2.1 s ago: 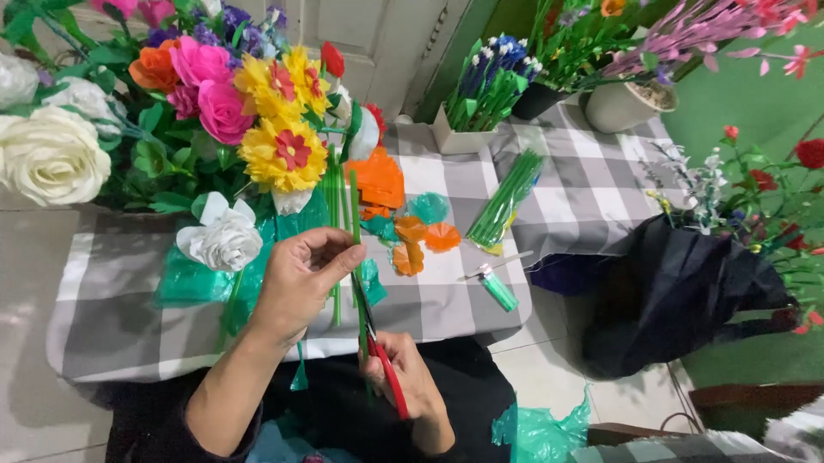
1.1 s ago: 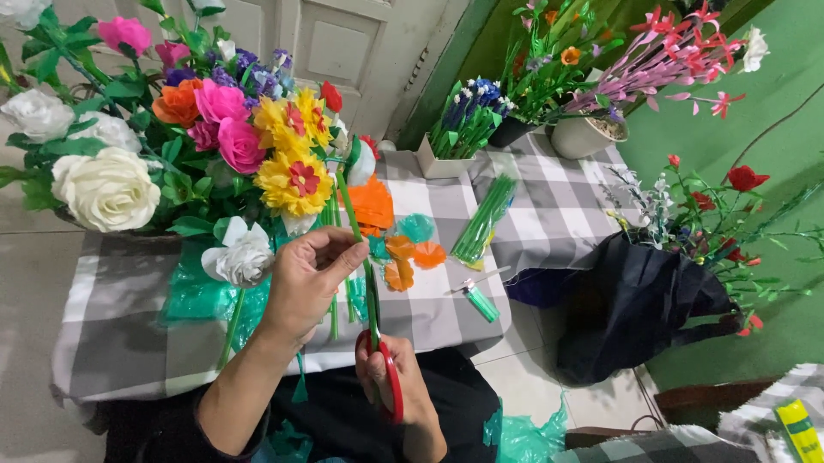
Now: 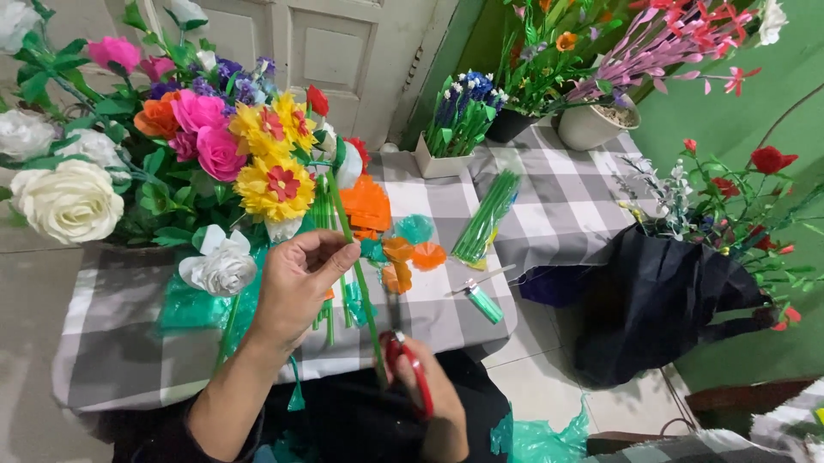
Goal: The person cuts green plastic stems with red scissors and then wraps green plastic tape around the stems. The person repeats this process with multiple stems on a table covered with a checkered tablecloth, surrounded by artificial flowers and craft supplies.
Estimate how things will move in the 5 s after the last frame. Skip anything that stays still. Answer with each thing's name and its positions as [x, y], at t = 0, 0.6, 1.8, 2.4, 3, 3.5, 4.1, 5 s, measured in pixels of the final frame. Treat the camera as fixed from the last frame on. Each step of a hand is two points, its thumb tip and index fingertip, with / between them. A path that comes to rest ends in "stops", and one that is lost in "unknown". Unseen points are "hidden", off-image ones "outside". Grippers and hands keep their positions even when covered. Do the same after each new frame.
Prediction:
red-handled scissors: [399, 350] [425, 312] [413, 318] [372, 349] stops
green plastic stem: [359, 279] [384, 322] [369, 315] [348, 327] [346, 329] [347, 329] [352, 320] [360, 314]
left hand: [358, 250]/[355, 245] [387, 290]/[383, 287] [374, 326]/[372, 323] [355, 327]/[351, 321] [354, 327]/[351, 321] [347, 298]/[346, 294] [360, 269]/[356, 273] [354, 261]/[349, 268]
right hand: [397, 357]/[389, 376] [381, 325]/[393, 329] [382, 328]/[381, 339] [365, 369]/[366, 365] [358, 368]/[374, 372] [359, 376]/[377, 377] [364, 372]/[378, 376] [370, 367]/[373, 377]

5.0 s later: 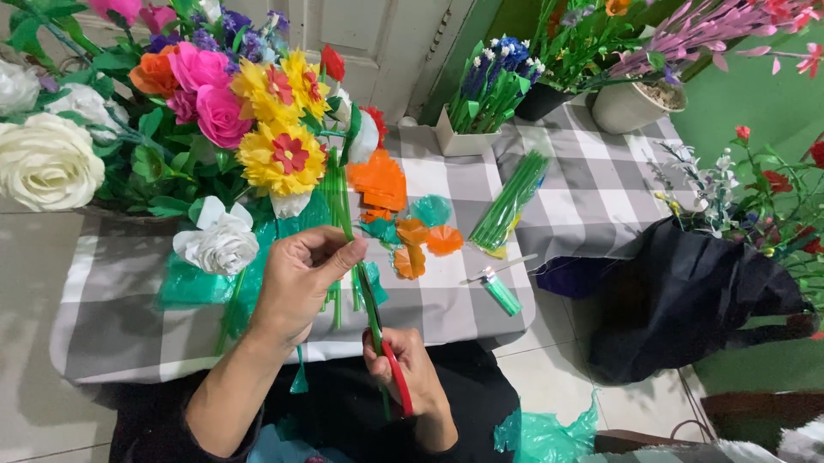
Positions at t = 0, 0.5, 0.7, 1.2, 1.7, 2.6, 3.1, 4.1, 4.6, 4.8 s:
red-handled scissors: [382, 340] [383, 338] [383, 338] [385, 335] [449, 316] [434, 316] [402, 334] [384, 339] stops
green plastic stem: [368, 302] [370, 302] [370, 302] [376, 303] [373, 327] [377, 343] [358, 328] [357, 333] stops
left hand: [364, 245]/[358, 251] [364, 242]/[358, 248] [365, 244]/[358, 245] [369, 242]/[361, 246] [385, 277]/[379, 281] [386, 329]/[394, 321] [368, 313]/[363, 305] [370, 311]/[363, 306] [368, 273]/[367, 254] [370, 267]/[367, 263]
right hand: [376, 361]/[379, 368] [377, 358]/[377, 365] [377, 356]/[376, 365] [393, 349]/[366, 367] [405, 321]/[409, 318] [389, 328]/[401, 326] [391, 347]/[379, 336] [369, 355]/[383, 360] [361, 366]/[384, 370] [365, 363]/[383, 371]

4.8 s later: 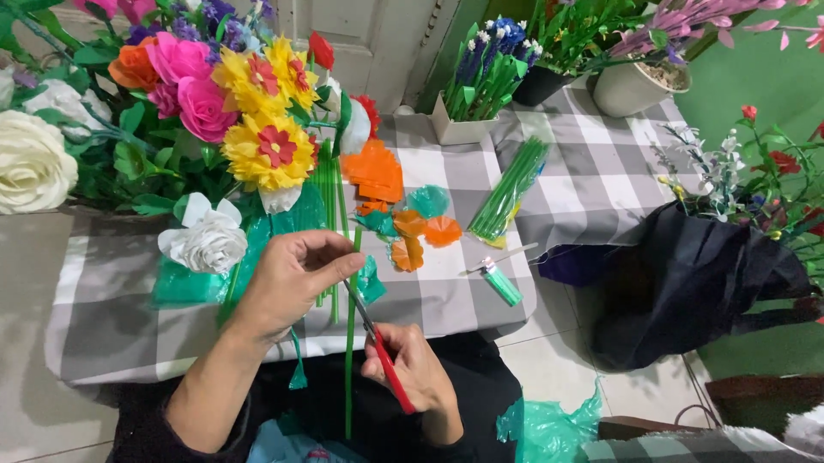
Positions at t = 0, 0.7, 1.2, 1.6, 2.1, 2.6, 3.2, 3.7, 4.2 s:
red-handled scissors: [376, 337] [377, 335] [377, 335] [377, 335] [378, 335] [409, 333] [434, 312] [426, 303] [375, 332]
green plastic stem: [350, 333] [367, 327] [369, 327] [369, 327] [369, 327] [365, 317] [385, 358] [372, 365] [332, 340]
left hand: [364, 261]/[361, 257] [355, 250]/[351, 248] [351, 247]/[346, 249] [351, 248]/[346, 249] [354, 246]/[346, 248] [343, 240]/[340, 244] [393, 295]/[388, 296] [378, 326]/[385, 320] [351, 300]/[353, 291]
right hand: [360, 359]/[381, 365] [366, 351]/[374, 362] [364, 349]/[374, 362] [362, 347]/[374, 361] [369, 350]/[374, 363] [405, 339]/[384, 337] [385, 324]/[398, 324] [380, 327]/[388, 325] [360, 349]/[356, 332]

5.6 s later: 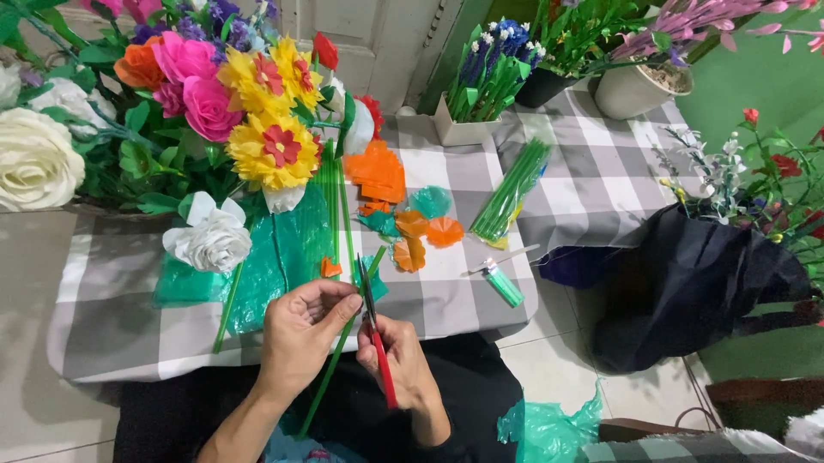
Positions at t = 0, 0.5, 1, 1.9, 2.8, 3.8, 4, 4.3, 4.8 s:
red-handled scissors: [375, 332] [369, 341] [372, 339] [376, 335] [418, 313] [401, 315] [385, 326] [374, 329] [374, 330]
green plastic stem: [340, 345] [339, 355] [361, 357] [373, 350] [363, 347] [362, 361] [345, 358] [344, 357] [338, 359]
left hand: [358, 302]/[357, 293] [366, 269]/[365, 268] [356, 255]/[355, 258] [348, 252]/[348, 248] [332, 242]/[332, 239] [369, 304]/[369, 303] [359, 296]/[357, 294] stops
right hand: [361, 345]/[369, 356] [350, 362]/[378, 365] [357, 356]/[373, 367] [361, 348]/[371, 362] [401, 326]/[390, 329] [373, 327]/[373, 336] [374, 344]/[360, 332] [360, 343]/[361, 340] [356, 344]/[371, 350]

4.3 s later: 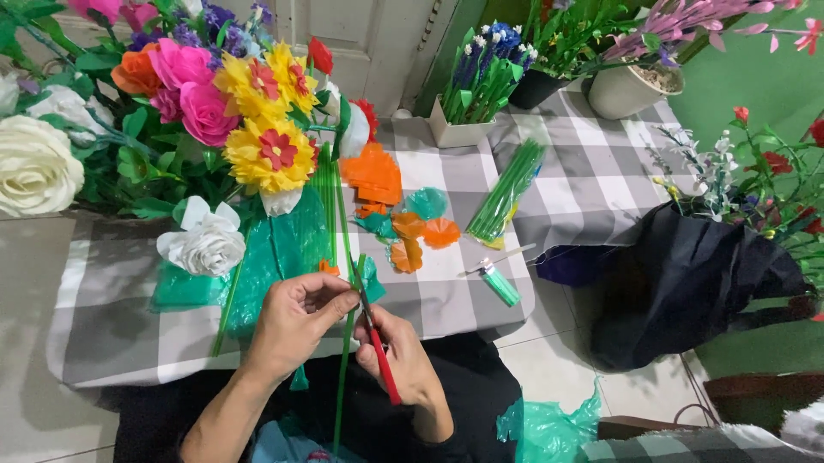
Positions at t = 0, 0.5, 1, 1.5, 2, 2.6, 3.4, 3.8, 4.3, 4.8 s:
red-handled scissors: [373, 331] [373, 331] [372, 332] [373, 331] [366, 342] [361, 345] [366, 339] [363, 340] [366, 349] [367, 347]
green plastic stem: [344, 359] [338, 361] [345, 361] [346, 361] [344, 369] [340, 372] [361, 373] [347, 372] [363, 379] [367, 376]
left hand: [358, 298]/[357, 293] [354, 299]/[352, 296] [360, 299]/[357, 302] [362, 299]/[357, 302] [347, 277]/[353, 276] [331, 268]/[348, 269] [354, 306]/[342, 269] [349, 307]/[349, 264] [334, 285]/[337, 282] [334, 283]/[336, 275]
right hand: [360, 345]/[361, 342] [356, 345]/[371, 351] [356, 341]/[369, 353] [357, 345]/[370, 359] [347, 362]/[375, 370] [352, 363]/[364, 373] [354, 351]/[370, 365] [356, 356]/[363, 369] [364, 369]/[366, 379] [364, 364]/[369, 378]

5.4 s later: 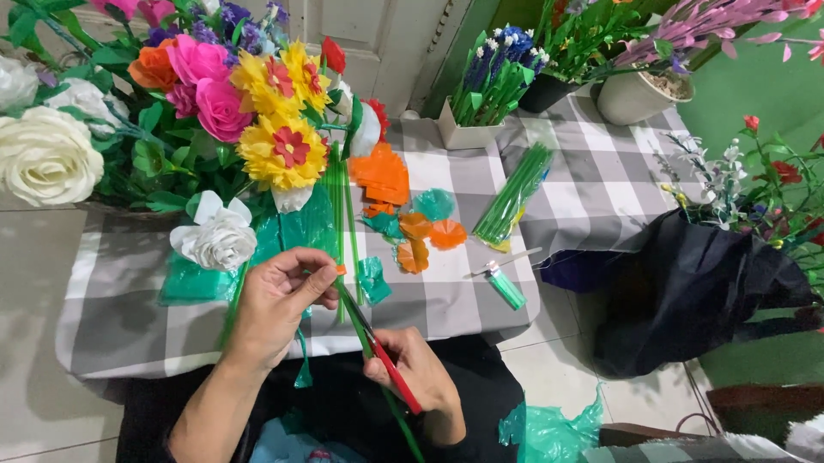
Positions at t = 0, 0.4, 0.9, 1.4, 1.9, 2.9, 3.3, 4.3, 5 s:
red-handled scissors: [377, 346] [381, 344] [442, 271] [441, 253] [435, 262] stops
green plastic stem: [381, 374] [385, 366] [371, 312] [335, 304] [271, 310] [335, 398] [338, 395] [337, 398] [351, 361]
left hand: [337, 272]/[337, 265] [330, 272]/[332, 266] [284, 283]/[287, 276] [192, 309]/[189, 299] [82, 320]/[88, 316] [363, 383]/[369, 343] [366, 378]/[369, 353] [369, 353]/[369, 344] [366, 348]/[376, 330]
right hand: [362, 360]/[382, 371] [373, 361]/[380, 371] [424, 279]/[446, 276] [437, 259]/[451, 267] [439, 259]/[434, 239] [375, 363]/[366, 364] [401, 331]/[382, 340] [379, 344]/[374, 334] [377, 345]/[375, 310]

